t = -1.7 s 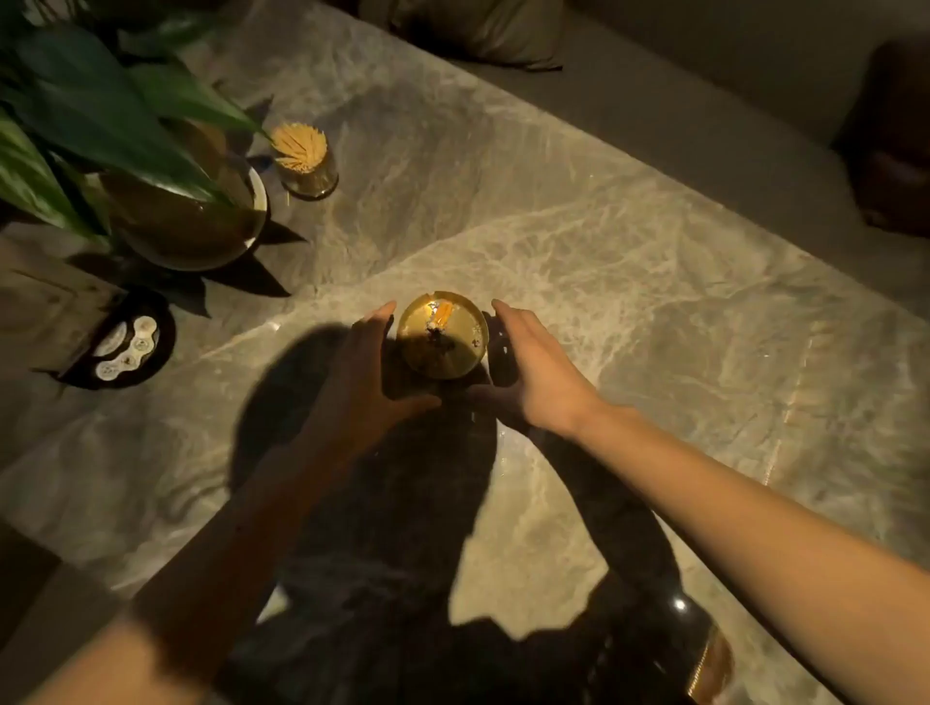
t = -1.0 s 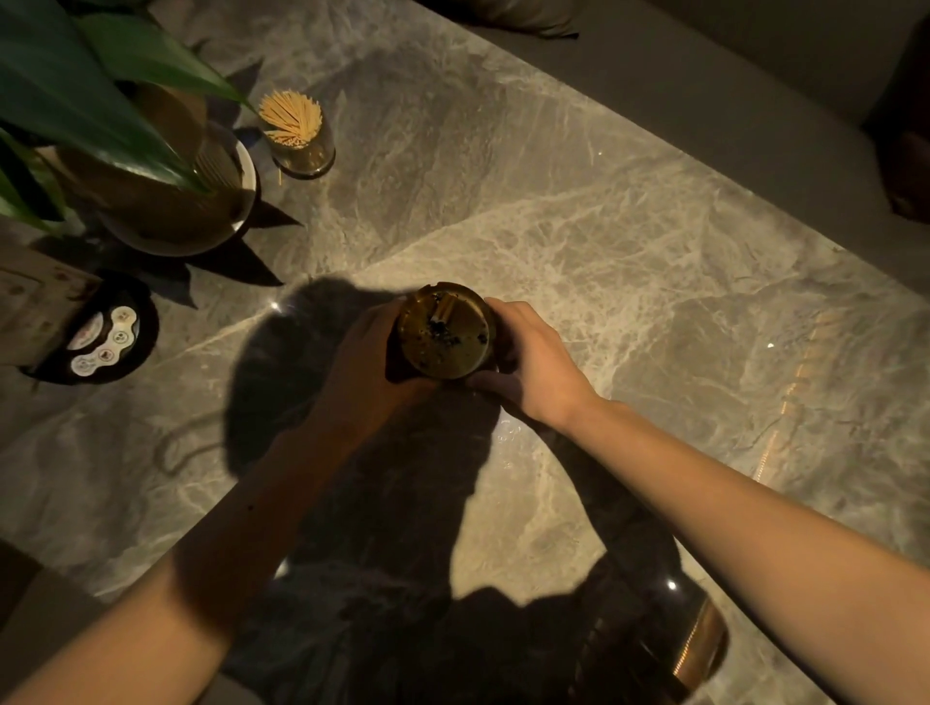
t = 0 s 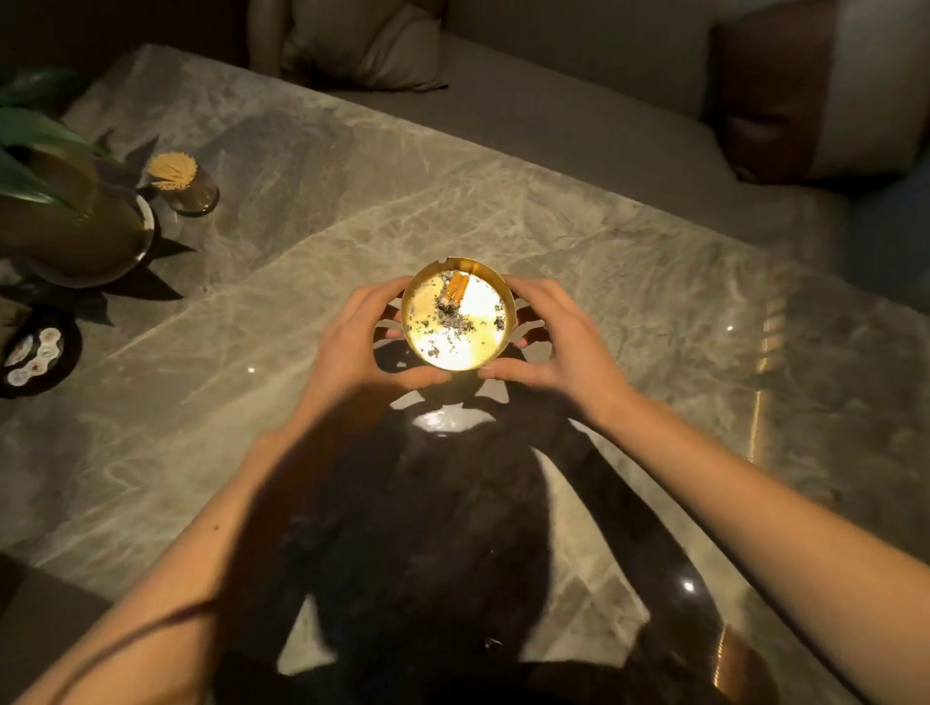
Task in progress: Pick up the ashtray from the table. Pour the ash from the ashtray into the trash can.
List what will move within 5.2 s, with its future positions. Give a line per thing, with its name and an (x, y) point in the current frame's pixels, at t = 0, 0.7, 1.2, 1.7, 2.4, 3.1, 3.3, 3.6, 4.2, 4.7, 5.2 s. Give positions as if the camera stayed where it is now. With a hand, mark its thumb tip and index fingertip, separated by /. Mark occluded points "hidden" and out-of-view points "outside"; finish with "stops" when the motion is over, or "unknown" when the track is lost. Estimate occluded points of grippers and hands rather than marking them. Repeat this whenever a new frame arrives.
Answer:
round gold ashtray: (458, 314) outside outside outside outside outside outside outside outside outside (897, 612)
left hand: (464, 381)/(429, 284) outside outside outside outside outside outside outside outside outside/(902, 599) (904, 639)/(862, 589)
right hand: (484, 380)/(504, 285) outside outside outside outside outside outside outside outside outside (908, 640)/(893, 600)

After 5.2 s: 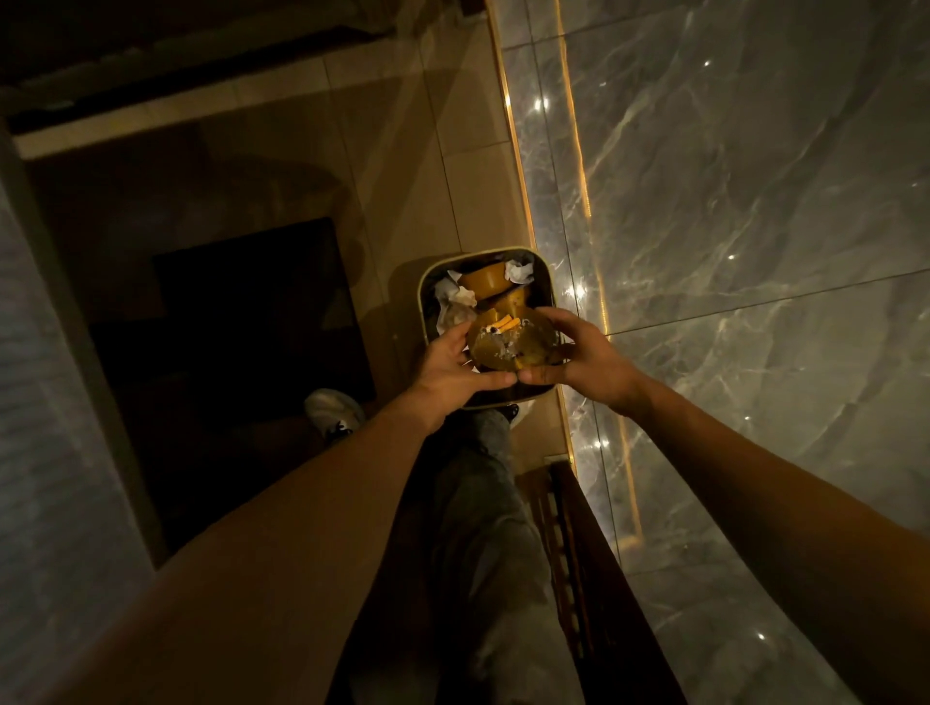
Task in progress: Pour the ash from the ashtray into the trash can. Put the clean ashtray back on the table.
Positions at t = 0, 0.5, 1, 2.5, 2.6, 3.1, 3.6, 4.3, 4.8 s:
round gold ashtray: (513, 343) (511, 343) (520, 326) (515, 323) (518, 325) (520, 327) (500, 316) (502, 310) (511, 312)
left hand: (513, 386)/(485, 326) (513, 365)/(501, 341) (517, 342)/(517, 336) (518, 348)/(482, 298) (518, 363)/(487, 288) (511, 373)/(511, 277) (515, 358)/(473, 281) stops
right hand: (525, 381)/(528, 319) (525, 359)/(532, 328) (532, 330)/(537, 316) (525, 290)/(532, 320) (525, 290)/(530, 321) (530, 288)/(542, 334) (525, 336)/(530, 279) (519, 359)/(496, 295) (520, 364)/(497, 298)

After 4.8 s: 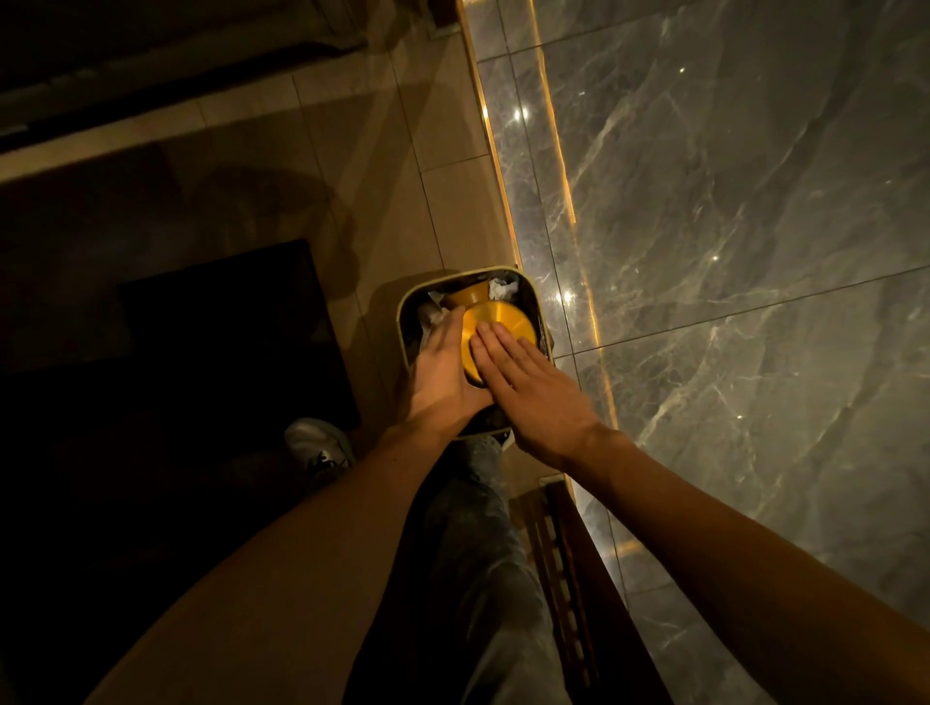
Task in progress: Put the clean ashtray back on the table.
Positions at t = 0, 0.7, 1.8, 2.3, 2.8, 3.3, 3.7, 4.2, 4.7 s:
round gold ashtray: (496, 342) (493, 343) (497, 343) (513, 343) (529, 335) (509, 372) (135, 469) hidden hidden
left hand: (503, 385)/(459, 310) (504, 385)/(459, 312) (502, 365)/(482, 347) (467, 315)/(481, 323) (490, 329)/(495, 285) (506, 534)/(449, 290) outside unknown
right hand: (508, 396)/(480, 328) (506, 393)/(478, 324) (532, 350)/(513, 326) (553, 304)/(535, 327) (589, 294)/(557, 298) (564, 449)/(569, 286) outside/(367, 235) unknown

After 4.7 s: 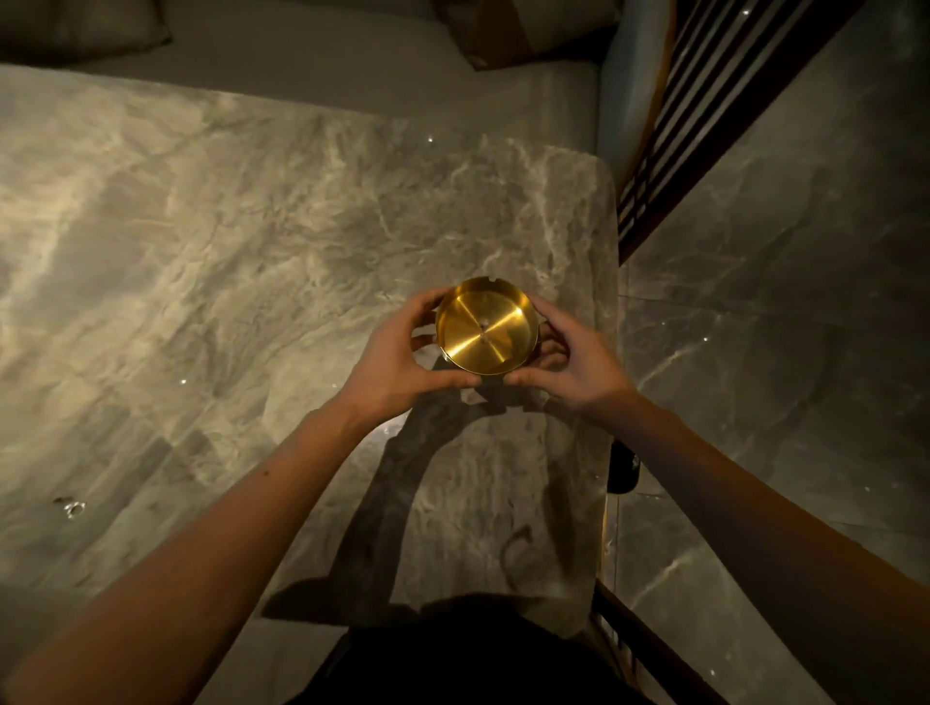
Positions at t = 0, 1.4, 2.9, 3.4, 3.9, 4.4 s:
round gold ashtray: (487, 327) outside outside outside outside outside
left hand: (481, 388)/(459, 294) outside outside outside outside outside
right hand: (503, 385)/(518, 292) (8, 359)/(16, 265) outside outside outside outside

